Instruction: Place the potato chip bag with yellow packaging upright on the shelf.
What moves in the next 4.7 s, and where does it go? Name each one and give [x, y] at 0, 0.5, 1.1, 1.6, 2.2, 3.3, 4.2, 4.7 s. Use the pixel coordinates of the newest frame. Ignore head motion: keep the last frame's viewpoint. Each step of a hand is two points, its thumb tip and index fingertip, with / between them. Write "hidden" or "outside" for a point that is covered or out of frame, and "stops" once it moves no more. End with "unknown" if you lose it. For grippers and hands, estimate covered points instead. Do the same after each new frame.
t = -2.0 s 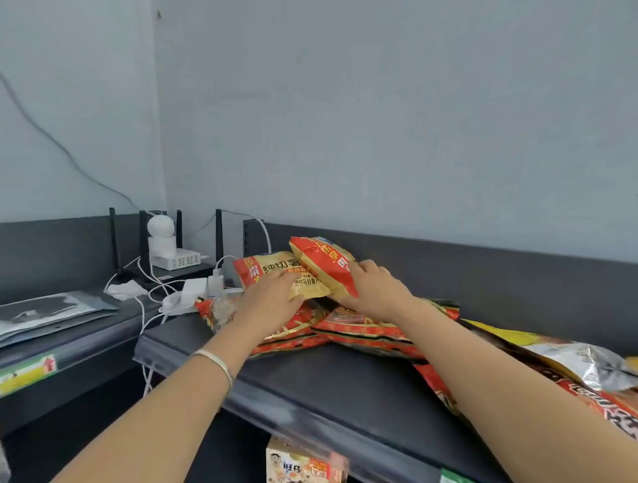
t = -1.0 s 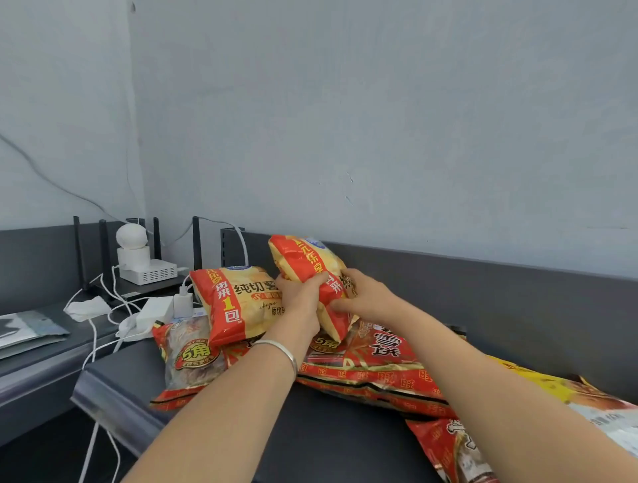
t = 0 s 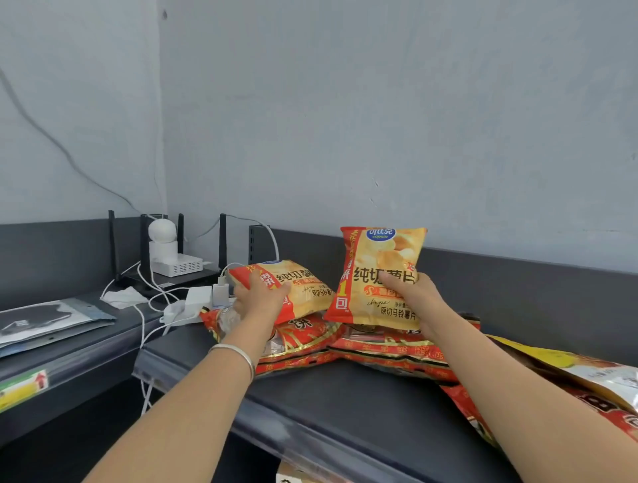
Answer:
yellow potato chip bag with red stripe: [379, 277] [365, 287] [501, 274] outside hidden outside outside outside
yellow potato chip bag with red stripe: [284, 289] [286, 287] [386, 267] outside outside outside stops
left hand: [288, 281]/[255, 269] [295, 282]/[240, 279] [409, 277]/[359, 257] outside outside outside outside unknown
right hand: [374, 274]/[391, 276] [364, 283]/[377, 284] [501, 270]/[535, 270] outside unknown

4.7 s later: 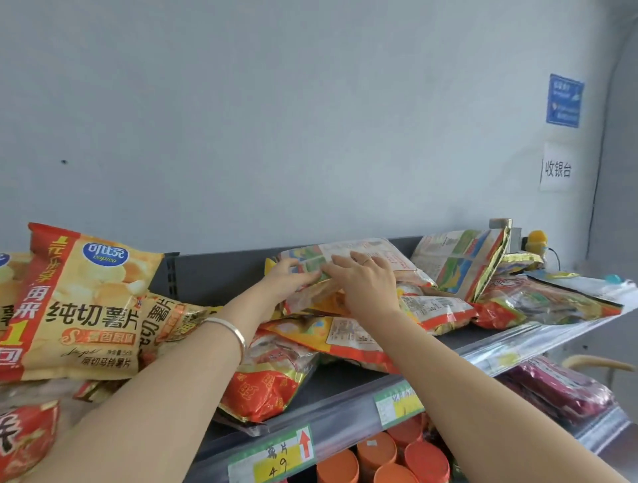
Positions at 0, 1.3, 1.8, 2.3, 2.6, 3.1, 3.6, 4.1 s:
clear snack bag with white and green label: [354, 269] [379, 282] stops
red and clear rice cracker bag: [267, 378] [251, 370] [250, 359] [254, 330] [209, 332] [144, 327] [264, 274] [396, 260]
left hand: [321, 269]/[304, 261] [217, 329]/[202, 316] [215, 331]/[194, 338] [241, 316]/[183, 286] [185, 307]/[102, 266] [103, 297]/[44, 256] [229, 263]/[189, 251] [356, 240]/[326, 236]
right hand: [344, 279]/[323, 262] [246, 339]/[220, 334] [287, 332]/[277, 325] [307, 314]/[298, 315] [273, 329]/[285, 339] [181, 276]/[199, 303] [319, 237]/[316, 241] [389, 258]/[377, 243]

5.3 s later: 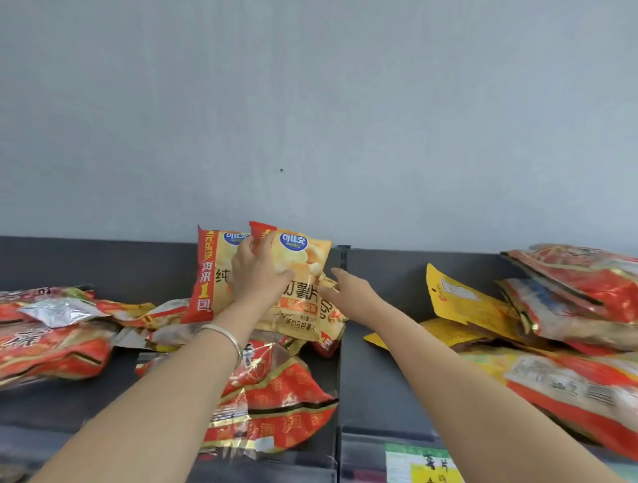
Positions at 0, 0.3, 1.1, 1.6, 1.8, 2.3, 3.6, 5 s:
yellow potato chip bag with red stripe: [291, 282] [286, 284] [277, 277] [276, 280] [267, 280] [282, 288] stops
yellow potato chip bag with red stripe: [330, 319] [330, 319] [326, 311] [331, 306] [322, 301] [364, 279] [389, 279] [383, 275]
yellow walnut pouch: [437, 335] [437, 335] [437, 335] [437, 335] [437, 335] [437, 335] [424, 347] [451, 283]
left hand: [293, 268]/[268, 231] [288, 268]/[254, 248] [324, 291]/[329, 274] [316, 294]/[317, 278] [312, 291]/[311, 276] [349, 286]/[336, 256] [392, 297]/[398, 283] [430, 280]/[420, 269]
right hand: [317, 284]/[329, 268] [313, 265]/[309, 269] [319, 301]/[336, 281] [326, 287]/[347, 270] [312, 313]/[333, 269] [365, 293]/[390, 266] [400, 359]/[409, 328] [478, 259]/[510, 254]

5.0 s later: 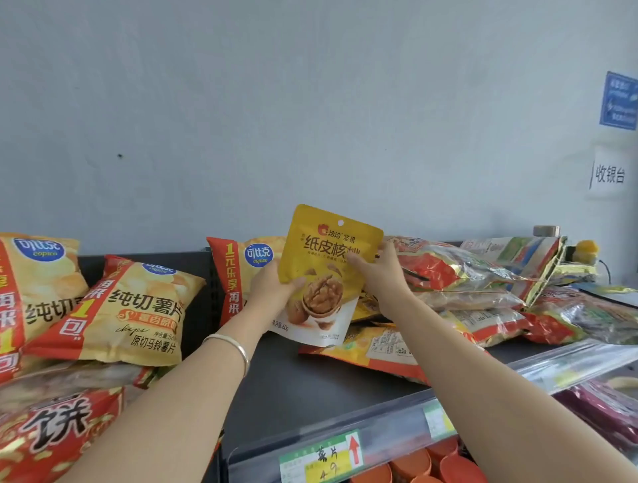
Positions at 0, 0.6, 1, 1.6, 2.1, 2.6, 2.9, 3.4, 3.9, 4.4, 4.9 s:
yellow potato chip bag with red stripe: [128, 312] [128, 312] [128, 312] [136, 314] [147, 312] [161, 267] [244, 299] [268, 317] [266, 323] [236, 295] [236, 295]
yellow potato chip bag with red stripe: [35, 299] [35, 299] [35, 299] [35, 299] [35, 299] [35, 299] [35, 299] [35, 299] [35, 299] [21, 306] [27, 303]
yellow walnut pouch: [324, 276] [334, 276] [337, 282] [329, 283] stops
left hand: [306, 276]/[295, 265] [323, 280]/[300, 253] [317, 287]/[316, 273] [207, 298]/[212, 283] [123, 308]/[102, 281] [140, 251]/[125, 246] [246, 320]/[197, 273] [260, 306]/[220, 279] [246, 303]/[208, 270] [77, 311]/[42, 278] [38, 309]/outside
right hand: [345, 251]/[367, 244] [323, 317]/[334, 273] [336, 308]/[342, 276] [224, 312]/[222, 297] [150, 308]/[169, 304] [176, 269]/[207, 242] [251, 308]/[284, 278] [280, 297]/[299, 276] [255, 304]/[255, 275] [127, 321]/[135, 285] [59, 301]/[113, 282]

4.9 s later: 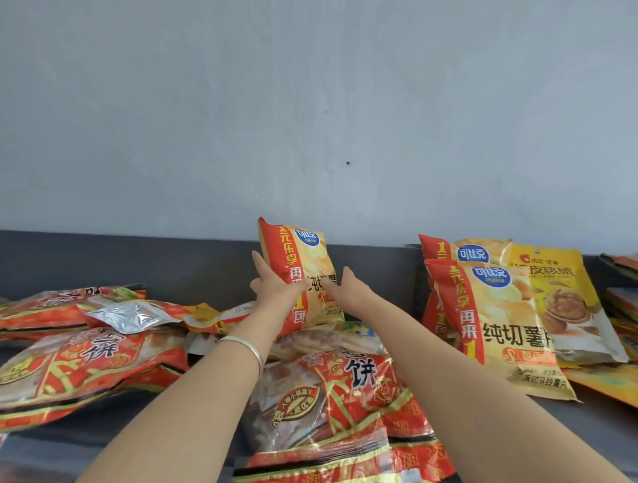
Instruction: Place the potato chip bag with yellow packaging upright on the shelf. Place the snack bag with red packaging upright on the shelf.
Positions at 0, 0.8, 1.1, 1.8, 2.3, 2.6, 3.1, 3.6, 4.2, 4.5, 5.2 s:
yellow potato chip bag with red stripe: [299, 276] [341, 233] [447, 269] [514, 348] [514, 348] [531, 353] [526, 342] stops
red Wangzai snack bag with cartoon bee: [237, 316] [237, 316] [237, 316] [237, 316] [237, 316] [237, 316] [237, 316] [237, 319] [245, 317] [245, 294] [296, 245]
left hand: [310, 281]/[252, 253] [362, 239]/[299, 204] [485, 273]/[425, 228] [555, 351]/[477, 296] [534, 351]/[478, 303] [473, 367]/[462, 357] [283, 339]/[287, 335] [222, 313]/[229, 298] [216, 324]/[230, 314] [229, 278]/[233, 286] [274, 258]/[255, 251]
right hand: [323, 278]/[347, 267] [390, 228]/[404, 218] [514, 256]/[515, 246] [598, 330]/[587, 317] [611, 337]/[600, 308] [523, 346]/[505, 332] [348, 336]/[342, 318] [260, 313]/[261, 294] [259, 318]/[265, 304] [264, 312]/[270, 273] [300, 243]/[312, 249]

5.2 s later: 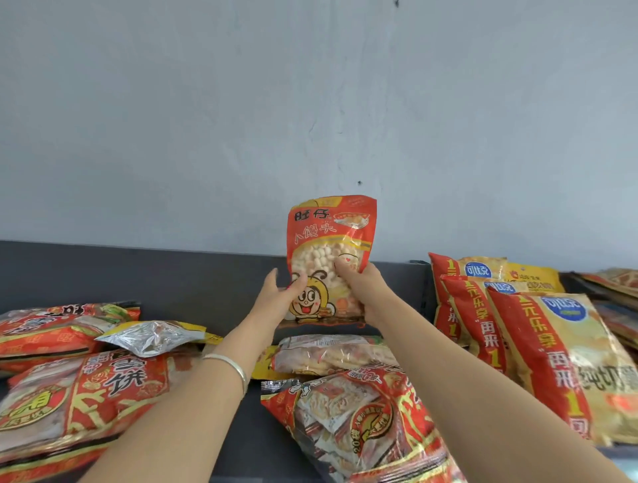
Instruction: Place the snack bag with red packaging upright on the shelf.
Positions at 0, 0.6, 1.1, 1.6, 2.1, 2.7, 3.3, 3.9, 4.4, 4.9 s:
red and clear rice cracker bag: [610, 286] [610, 286] [610, 286] outside [635, 299] [588, 286] outside outside outside outside
red Wangzai snack bag with cartoon bee: [329, 261] [459, 215] outside [612, 239] [609, 238] outside outside outside outside outside
left hand: [309, 274]/[279, 267] [481, 246]/[465, 249] outside/[629, 267] outside/[596, 272] outside/[603, 271] outside outside outside outside outside
right hand: [332, 259]/[338, 265] [504, 228]/[495, 230] outside outside outside outside outside outside outside outside

